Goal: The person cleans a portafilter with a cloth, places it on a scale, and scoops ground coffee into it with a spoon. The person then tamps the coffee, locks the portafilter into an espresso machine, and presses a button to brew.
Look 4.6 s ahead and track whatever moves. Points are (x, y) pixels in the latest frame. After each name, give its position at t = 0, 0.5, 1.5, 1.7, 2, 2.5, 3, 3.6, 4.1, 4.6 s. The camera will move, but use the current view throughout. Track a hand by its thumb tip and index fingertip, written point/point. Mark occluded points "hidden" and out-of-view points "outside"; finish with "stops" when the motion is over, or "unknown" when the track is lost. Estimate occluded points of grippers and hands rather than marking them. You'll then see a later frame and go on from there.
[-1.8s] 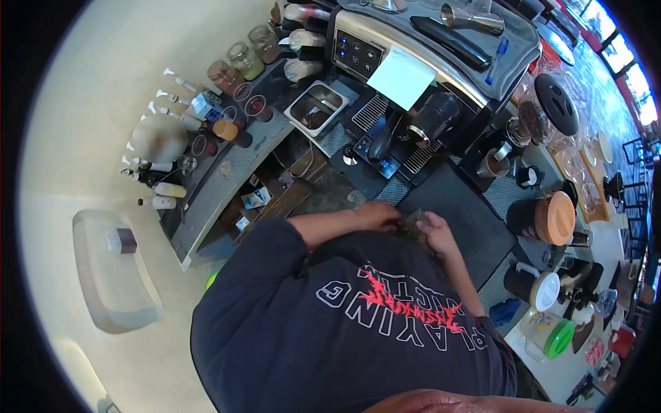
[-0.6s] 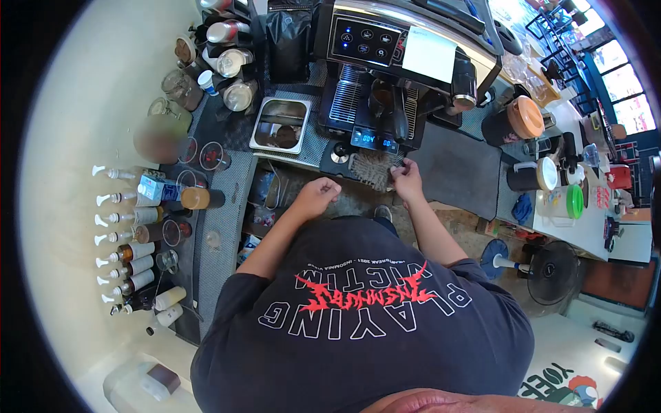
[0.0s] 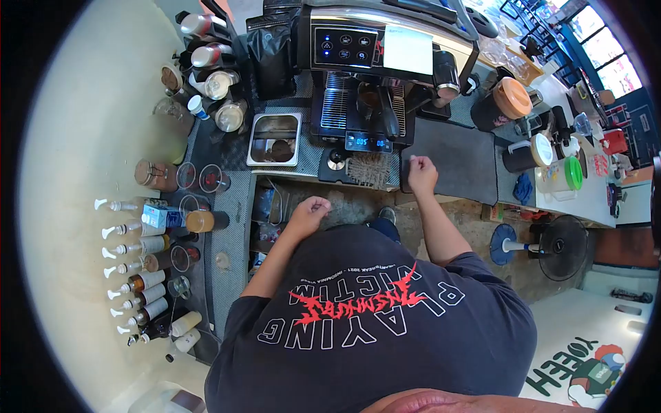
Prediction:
left hand: (328, 205)/(328, 205) (331, 207)/(330, 207) (337, 203)/(338, 202) (339, 204)/(340, 203) (340, 203)/(341, 202) (346, 189)/(347, 185) (356, 160)/(351, 157) (354, 157)/(350, 152) (346, 177)/(345, 171) (333, 191)/(334, 186)
right hand: (412, 160)/(414, 162) (410, 163)/(425, 149) unknown

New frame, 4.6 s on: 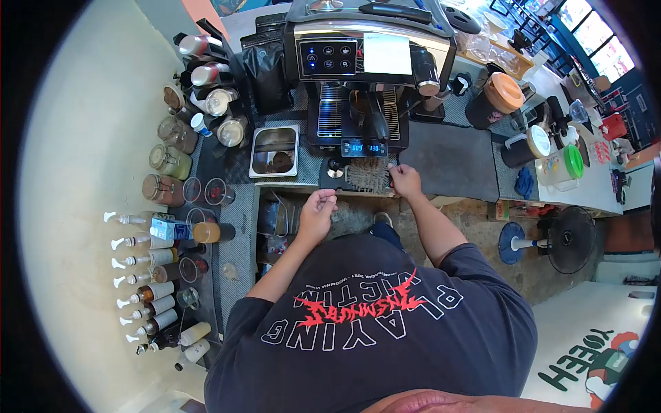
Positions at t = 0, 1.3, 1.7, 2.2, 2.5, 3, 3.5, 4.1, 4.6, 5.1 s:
left hand: (333, 197)/(333, 192) (338, 197)/(339, 193) stops

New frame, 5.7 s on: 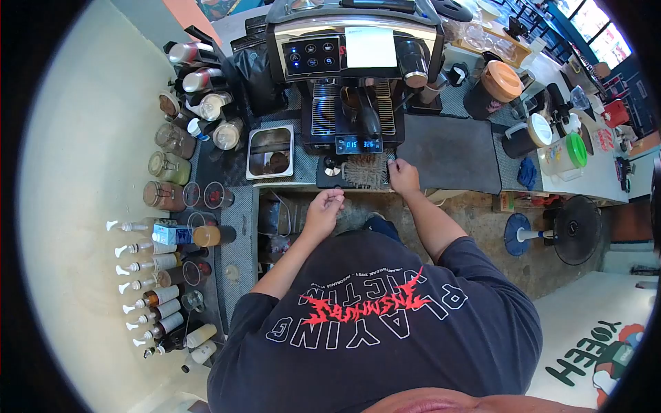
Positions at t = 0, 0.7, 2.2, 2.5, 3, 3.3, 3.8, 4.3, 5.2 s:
left hand: (340, 197)/(342, 192) (342, 194)/(345, 191) (343, 193)/(345, 190) (343, 194)/(345, 190) (314, 110)/(271, 94) (313, 69)/(263, 61) (313, 67)/(267, 64) (311, 66)/(268, 63) (305, 72)/(261, 68)
right hand: (390, 160)/(394, 167) (390, 160)/(394, 167) (391, 161)/(394, 166) (391, 161)/(394, 167) (390, 161)/(394, 167) (391, 161)/(394, 167) (389, 162)/(395, 168) (378, 170)/(383, 162) (369, 177)/(381, 161)

